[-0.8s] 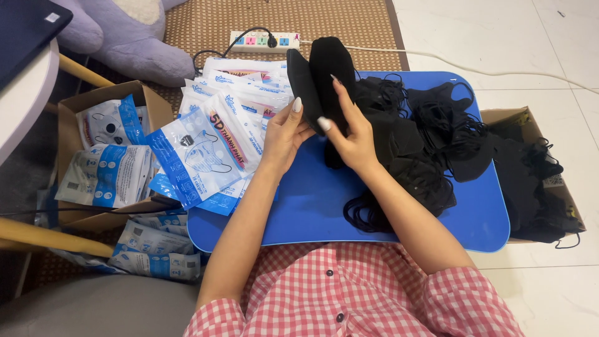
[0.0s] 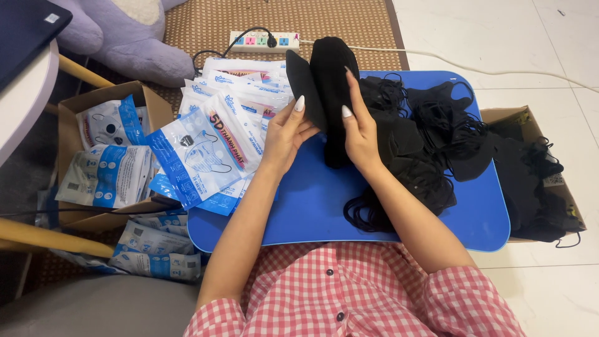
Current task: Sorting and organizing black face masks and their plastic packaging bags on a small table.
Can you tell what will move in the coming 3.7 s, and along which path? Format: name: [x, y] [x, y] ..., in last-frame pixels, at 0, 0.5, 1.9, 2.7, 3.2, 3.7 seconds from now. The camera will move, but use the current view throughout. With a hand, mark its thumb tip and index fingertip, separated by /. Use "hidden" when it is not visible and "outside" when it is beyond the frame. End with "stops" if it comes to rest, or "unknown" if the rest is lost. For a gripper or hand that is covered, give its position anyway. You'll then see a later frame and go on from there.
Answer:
stack of black face masks: [324, 82] [313, 82] [333, 100] [331, 104] [324, 105] [326, 106]
left hand: [303, 103]/[310, 89] [304, 102]/[316, 93] [311, 118]/[313, 97] [324, 124]/[320, 95] [319, 119]/[318, 94] [315, 120]/[316, 94]
right hand: [348, 109]/[352, 73] [321, 123]/[311, 97] [322, 110]/[356, 67] [323, 106]/[343, 73] [326, 100]/[333, 75] [319, 103]/[323, 80]

